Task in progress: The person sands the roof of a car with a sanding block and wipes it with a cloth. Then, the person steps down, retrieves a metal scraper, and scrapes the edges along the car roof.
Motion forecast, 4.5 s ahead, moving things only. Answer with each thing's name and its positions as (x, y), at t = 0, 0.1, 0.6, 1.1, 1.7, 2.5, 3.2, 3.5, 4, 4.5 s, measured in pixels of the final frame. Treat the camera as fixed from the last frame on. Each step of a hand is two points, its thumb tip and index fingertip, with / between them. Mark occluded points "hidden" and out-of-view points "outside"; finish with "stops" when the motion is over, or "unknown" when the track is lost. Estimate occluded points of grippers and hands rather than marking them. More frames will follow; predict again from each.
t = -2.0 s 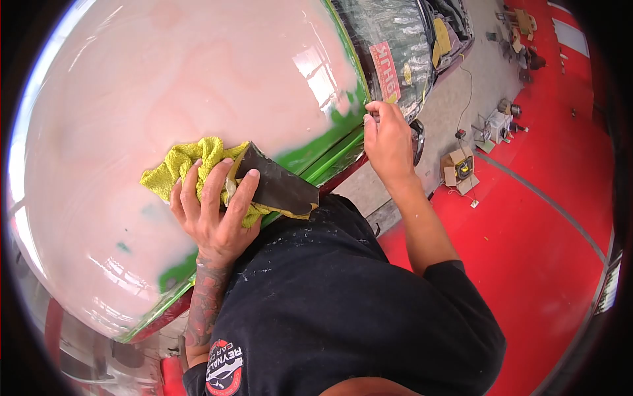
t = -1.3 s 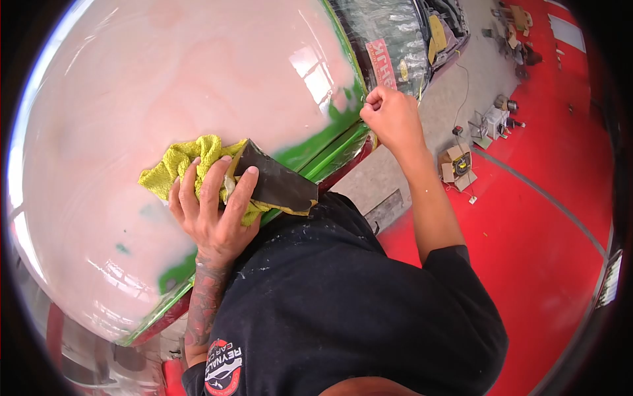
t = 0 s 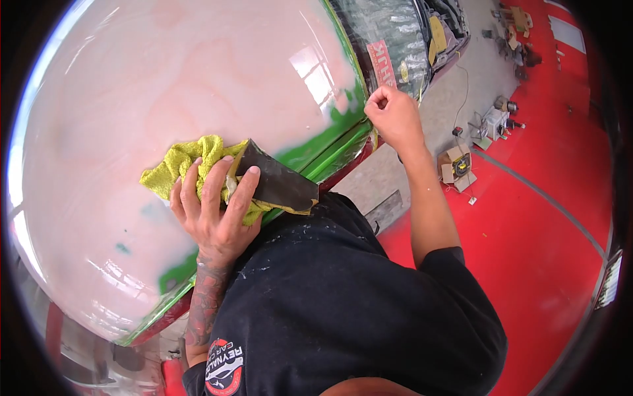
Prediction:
right hand: (369, 104)/(373, 105) (368, 104)/(373, 104) (377, 117)/(372, 104) (373, 118)/(373, 105) (371, 113)/(372, 103) (374, 115)/(374, 109) (370, 114)/(375, 114) (375, 113)/(379, 113) (379, 109)/(381, 105) (375, 108)/(378, 105)

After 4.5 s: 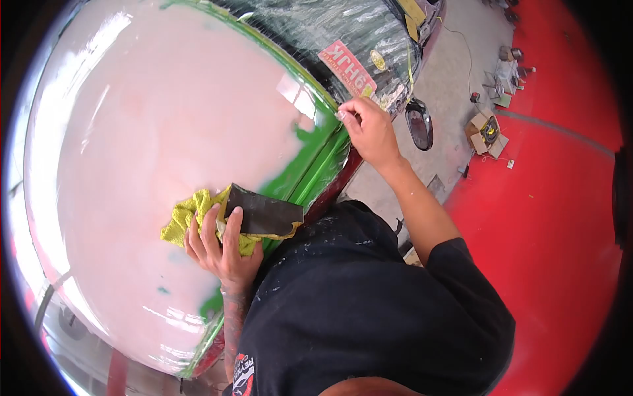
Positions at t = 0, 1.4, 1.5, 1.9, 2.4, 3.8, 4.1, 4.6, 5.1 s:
yellow cloth: (200, 216) (213, 202) (224, 189) (257, 162) (173, 51) (132, 303) (138, 309) (160, 321) (159, 320)
black sanding block with yellow edge: (263, 213) (267, 200) (276, 190) (402, 91) (296, 121) (285, 85) (223, 39) (152, 12) (194, 30)
left hand: (247, 235)/(237, 208) (252, 221)/(241, 197) (261, 211)/(252, 175) (294, 191)/(289, 154) (177, 61)/(166, 44) (139, 299)/(126, 302) (148, 306)/(134, 308) (165, 316)/(153, 320) (167, 316)/(154, 319)
right hand: (343, 113)/(346, 109) (297, 237)/(282, 198) (297, 222)/(287, 190) (395, 101)/(397, 98) (306, 136)/(287, 99) (291, 105)/(275, 64) (235, 64)/(225, 25) (158, 29)/outside (197, 55)/(190, 14)

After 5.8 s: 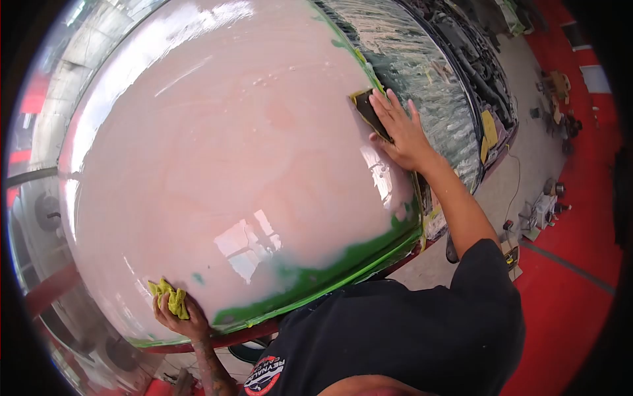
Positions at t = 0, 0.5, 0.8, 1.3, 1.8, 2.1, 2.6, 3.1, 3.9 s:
yellow cloth: (171, 298) (171, 299) (172, 298) (171, 298) (170, 297) (164, 290) (292, 126) (174, 218) (173, 310)
black sanding block with yellow edge: (374, 114) (336, 54) (320, 39) (294, 16) (361, 221) (303, 40) (320, 74) (333, 81) (298, 64)
left hand: (181, 297)/(165, 293) (181, 297)/(165, 293) (181, 296)/(166, 293) (181, 298)/(165, 293) (181, 297)/(165, 294) (175, 289)/(160, 286) (304, 137)/(290, 120) (184, 222)/(165, 212) (186, 310)/(164, 308)
right hand: (366, 133)/(371, 93) (332, 76)/(341, 44) unknown

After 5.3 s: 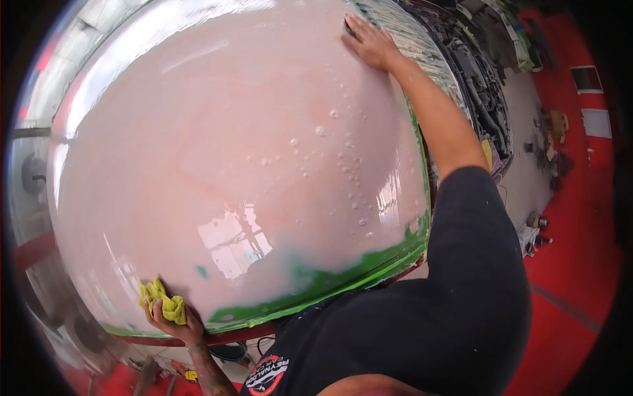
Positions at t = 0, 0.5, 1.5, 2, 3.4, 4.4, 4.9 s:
black sanding block with yellow edge: (353, 29) (398, 228) (339, 190) (342, 104) (412, 237) (412, 169) (407, 155)
right hand: (345, 43)/(350, 20) (381, 248)/(388, 206) (335, 221)/(322, 178) (332, 128)/(334, 89) (398, 255)/(407, 222) (401, 200)/(413, 163) (399, 176)/(411, 139)

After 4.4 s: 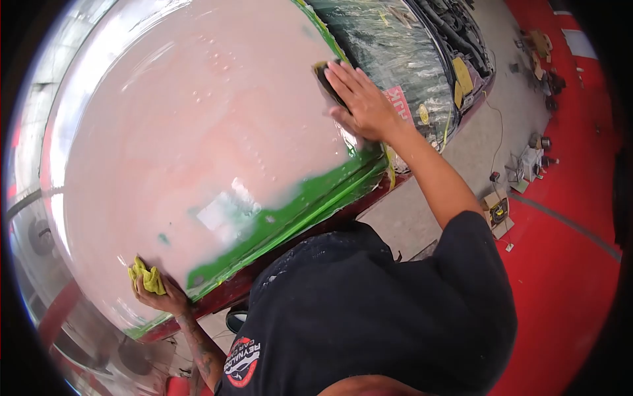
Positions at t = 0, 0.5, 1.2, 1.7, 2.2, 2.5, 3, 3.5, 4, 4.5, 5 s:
black sanding block with yellow edge: (333, 83) (323, 71) (284, 17) (301, 44) outside (333, 88) outside (337, 106) (263, 7) (319, 149) (251, 4)
right hand: (332, 118)/(332, 76) (321, 94)/(323, 54) (285, 38)/(286, 8) (299, 67)/(296, 30) outside (327, 108)/(327, 66) outside (333, 138)/(335, 92) (262, 23)/outside (315, 185)/(308, 137) (244, 29)/(249, 1)

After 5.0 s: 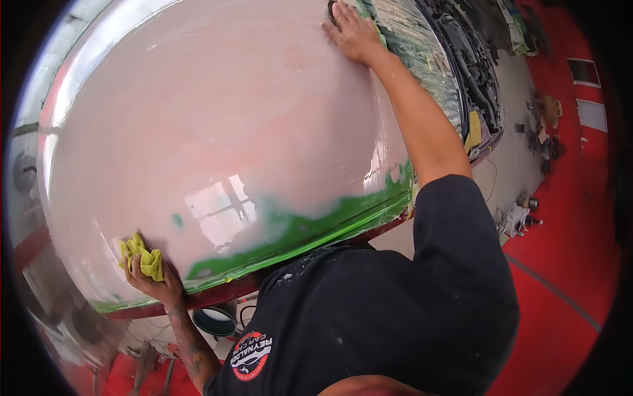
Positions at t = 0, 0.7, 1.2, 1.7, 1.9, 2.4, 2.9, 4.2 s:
black sanding block with yellow edge: (336, 13) outside (278, 180) outside (317, 116) outside (352, 130) (402, 202)
right hand: (323, 35)/(333, 9) (284, 11)/outside (288, 218)/(265, 177) (280, 9)/outside (312, 149)/(308, 101) outside (347, 155)/(343, 111) (389, 219)/(403, 184)

